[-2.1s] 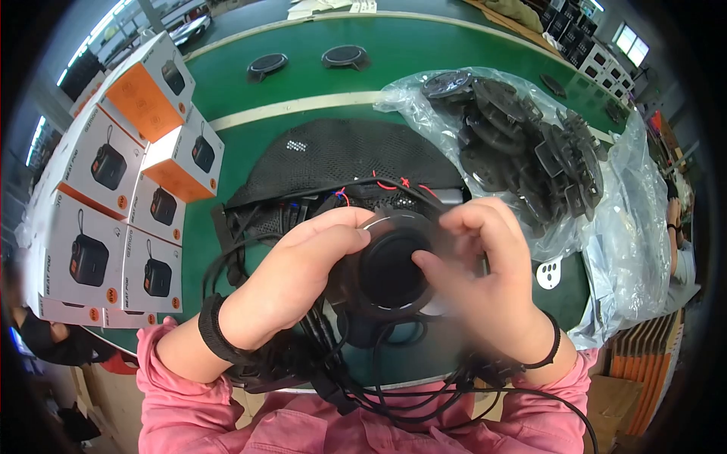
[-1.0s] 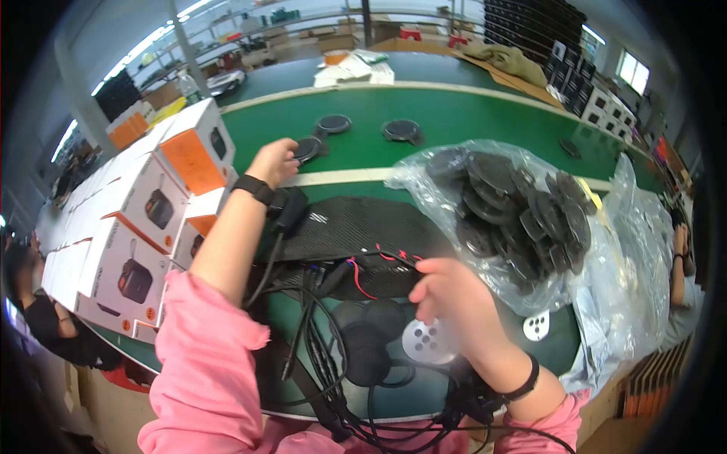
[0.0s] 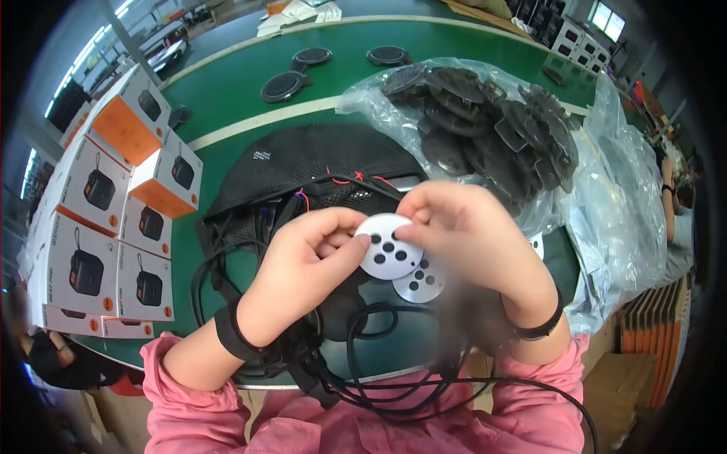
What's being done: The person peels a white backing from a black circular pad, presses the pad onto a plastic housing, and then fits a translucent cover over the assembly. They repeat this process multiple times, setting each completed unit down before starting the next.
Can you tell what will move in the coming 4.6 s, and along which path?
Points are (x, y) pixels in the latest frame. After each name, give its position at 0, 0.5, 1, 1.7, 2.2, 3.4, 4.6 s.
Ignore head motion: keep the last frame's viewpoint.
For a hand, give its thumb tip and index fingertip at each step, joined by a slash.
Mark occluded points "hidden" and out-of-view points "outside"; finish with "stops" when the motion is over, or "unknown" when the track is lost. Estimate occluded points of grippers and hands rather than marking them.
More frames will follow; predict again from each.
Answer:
black circular pad: (389, 246) (380, 197) (378, 210) (371, 202) (379, 207) (371, 213) (389, 202)
white perforated backing disc: (389, 245) (384, 197) (381, 209) hidden hidden (388, 210) (532, 258)
left hand: (361, 236)/(368, 224) (372, 240)/(377, 218) (373, 255)/(380, 240) (368, 248)/(373, 229) (374, 258)/(378, 230) (345, 226)/(355, 213) (347, 198)/(365, 197)
right hand: (410, 252)/(408, 234) (400, 233)/(399, 220) (397, 240)/(396, 223) (393, 245)/(394, 230) (394, 247)/(406, 237) (403, 222)/(410, 216) (554, 257)/(558, 248)

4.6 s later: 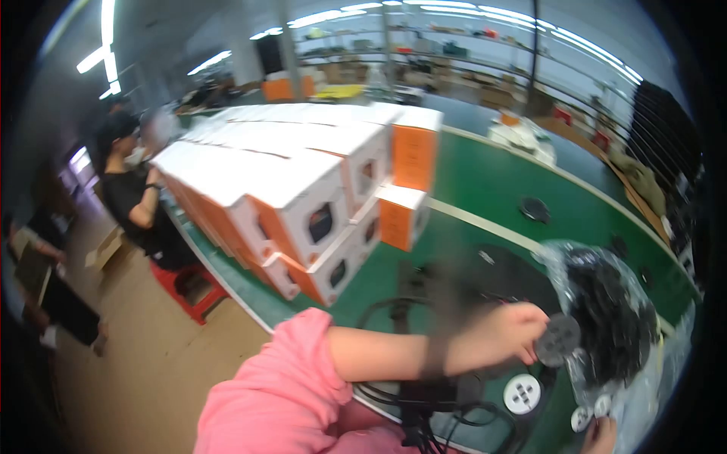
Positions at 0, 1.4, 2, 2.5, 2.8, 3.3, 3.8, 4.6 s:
round dark translucent housing: hidden (623, 339) (615, 304) (549, 322) (512, 345) (532, 327) (530, 327) (534, 319)
black circular pad: (558, 339) hidden (624, 371) (608, 369) (528, 373) (529, 368) (546, 359) (558, 363)
white perforated backing disc: (582, 419) (612, 412) hidden hidden hidden hidden hidden hidden
left hand: (543, 326)/(546, 330) (615, 350)/(629, 335) (614, 298)/(618, 292) (559, 286)/(560, 295) (540, 260)/(534, 314) (534, 314)/(541, 305) (530, 310)/(538, 301) (518, 308)/(533, 293)
right hand: (594, 423)/(599, 419) (590, 449)/(600, 440) (634, 372)/(628, 364) (625, 363)/(616, 349) (547, 362)/(540, 359) (544, 360)/(537, 354) (560, 355)/(555, 343) (570, 360)/(569, 346)

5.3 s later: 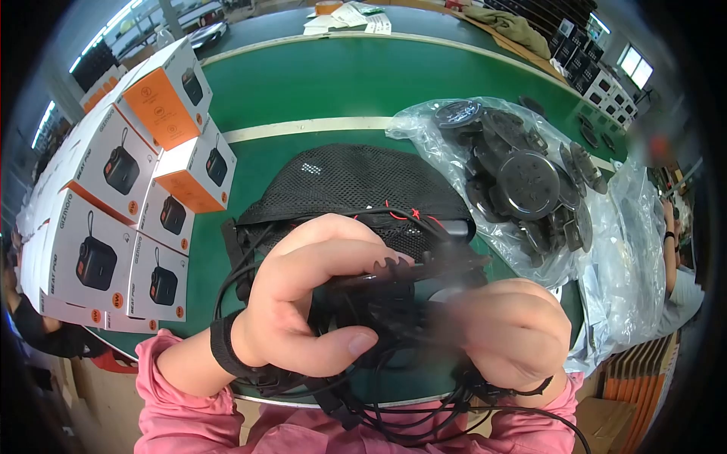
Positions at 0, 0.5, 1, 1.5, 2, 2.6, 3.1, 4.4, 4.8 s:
round dark translucent housing: (403, 275) (399, 292) (398, 306) (397, 311) (398, 308) (396, 265) (398, 274) (436, 96) (436, 96)
black circular pad: (403, 321) (404, 318) (405, 322) (401, 321) (400, 314) (401, 272) (395, 280) (437, 95) (437, 95)
left hand: (363, 341)/(392, 263) (384, 350)/(402, 286) (390, 338)/(407, 293) (391, 338)/(400, 301) (391, 331)/(397, 300) (389, 287)/(387, 272) (364, 251)/(402, 243) (417, 263)/(419, 252) (413, 297)/(419, 290)
right hand: (457, 342)/(458, 330) (460, 339)/(455, 324) (462, 338)/(457, 319) (464, 337)/(456, 317) (456, 331)/(451, 314) (432, 295)/(439, 279) (438, 271)/(446, 248) (438, 289)/(433, 273) (449, 301)/(452, 282)

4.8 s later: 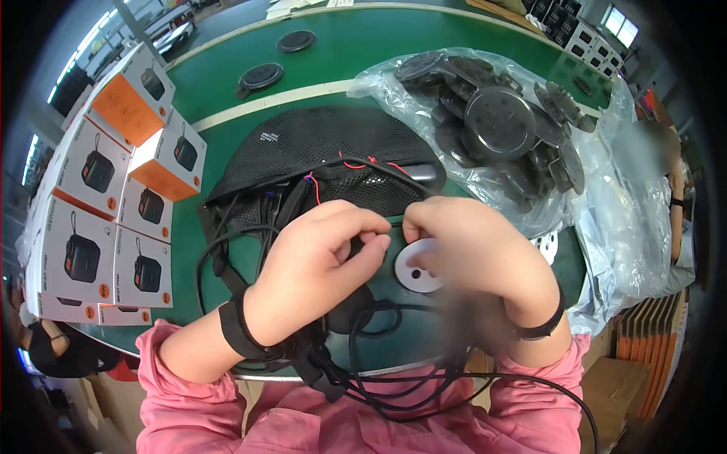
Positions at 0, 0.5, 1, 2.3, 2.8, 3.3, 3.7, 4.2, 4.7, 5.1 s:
round dark translucent housing: (500, 123) (500, 123) (500, 123) (500, 123) (500, 123) (500, 123) (500, 123) (498, 126) (491, 145) (368, 158)
black circular pad: (421, 267) (381, 181) (374, 189) (382, 193) (379, 208) (397, 203) (484, 228) (603, 270) (588, 278) (512, 197)
white perforated backing disc: (421, 266) (384, 178) (377, 186) hidden (425, 207) (578, 242) (573, 249) hidden hidden hidden
left hand: (374, 247)/(380, 239) (362, 215)/(372, 200) (372, 228)/(376, 215) (377, 240)/(378, 218) (348, 218)/(350, 214) (348, 200)/(358, 204) (442, 212)/(450, 230) (500, 121)/(511, 84) (503, 144)/(492, 119) (338, 170)/(322, 121)
right hand: (423, 251)/(423, 230) (400, 205)/(406, 179) (400, 226)/(399, 218) (394, 237)/(406, 226) (446, 216)/(446, 204) (592, 247)/(588, 248) (571, 253)/(572, 230) (600, 290)/(619, 268) (608, 283)/(613, 256) (562, 178)/(528, 152)

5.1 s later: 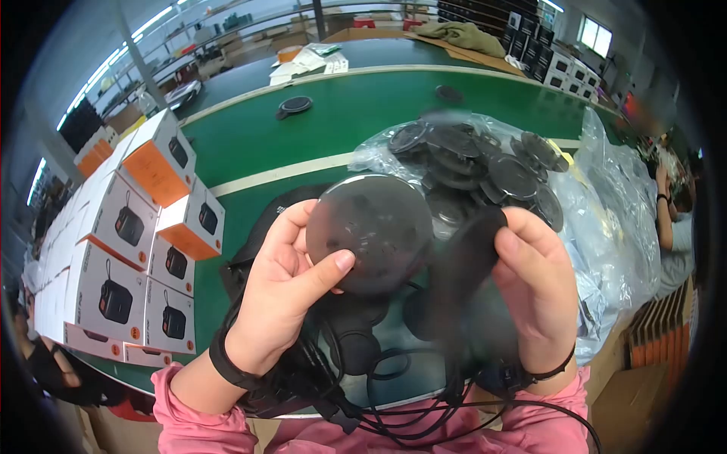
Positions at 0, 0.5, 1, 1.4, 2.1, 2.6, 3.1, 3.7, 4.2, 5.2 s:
round dark translucent housing: (369, 234) (343, 290) (356, 264) (360, 252) (350, 284) (354, 294) (349, 292) (351, 277) (358, 274) (301, 130)
black circular pad: (468, 259) (352, 306) (362, 287) (331, 271) (325, 280) (323, 280) (325, 280) (341, 275) (354, 279) (301, 129)
left hand: (349, 250)/(335, 213) (347, 260)/(354, 233) (332, 264)/(347, 243) (322, 267)/(331, 245) (343, 325)/(356, 275) (351, 326)/(356, 293) (351, 325)/(356, 295) (352, 306)/(352, 284) (348, 276)/(360, 264) (278, 133)/(274, 142)
right hand: (503, 240)/(480, 224) (402, 284)/(389, 281) (409, 270)/(394, 267) (408, 303)/(393, 287) (410, 318)/(409, 300) (410, 321)/(409, 304) (408, 319)/(407, 301) (399, 300)/(402, 282) (391, 283)/(399, 270) (424, 240)/(418, 214)

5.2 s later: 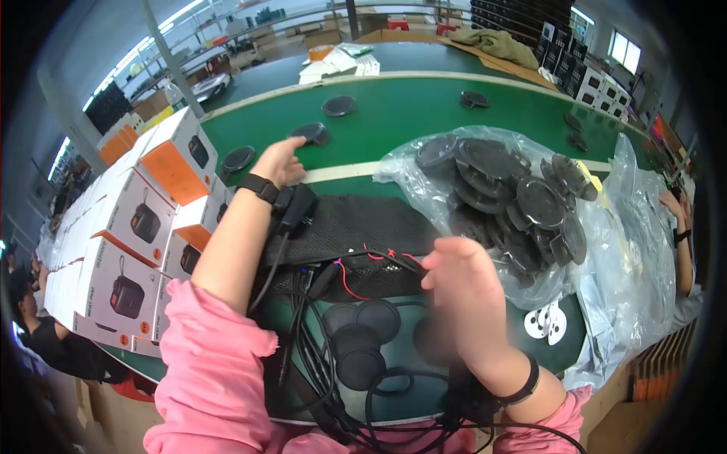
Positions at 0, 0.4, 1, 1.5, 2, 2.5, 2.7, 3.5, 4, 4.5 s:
black circular pad: hidden hidden (406, 301) (389, 274) (399, 282) (398, 286) (397, 290) (420, 309) (481, 333) (577, 341)
white perforated backing disc: hidden hidden hidden (391, 271) (402, 281) (401, 286) (401, 290) (585, 330) (557, 318) hidden
left hand: (303, 137)/(299, 145) (390, 277)/(393, 258) (391, 302)/(390, 305) (394, 302)/(396, 294) (397, 306)/(393, 302) (392, 309)/(392, 306) (389, 310)/(391, 308) (387, 308)/(395, 316) (444, 343)/(446, 339) (559, 336)/(570, 314)
right hand: (442, 271)/(439, 243) (444, 282)/(437, 273) (430, 314)/(438, 302) (422, 296)/(418, 289) (418, 303)/(416, 296) (410, 306)/(407, 301) (413, 305)/(403, 301) (617, 329)/(602, 307) (571, 334)/(573, 324) (587, 341)/(599, 313)

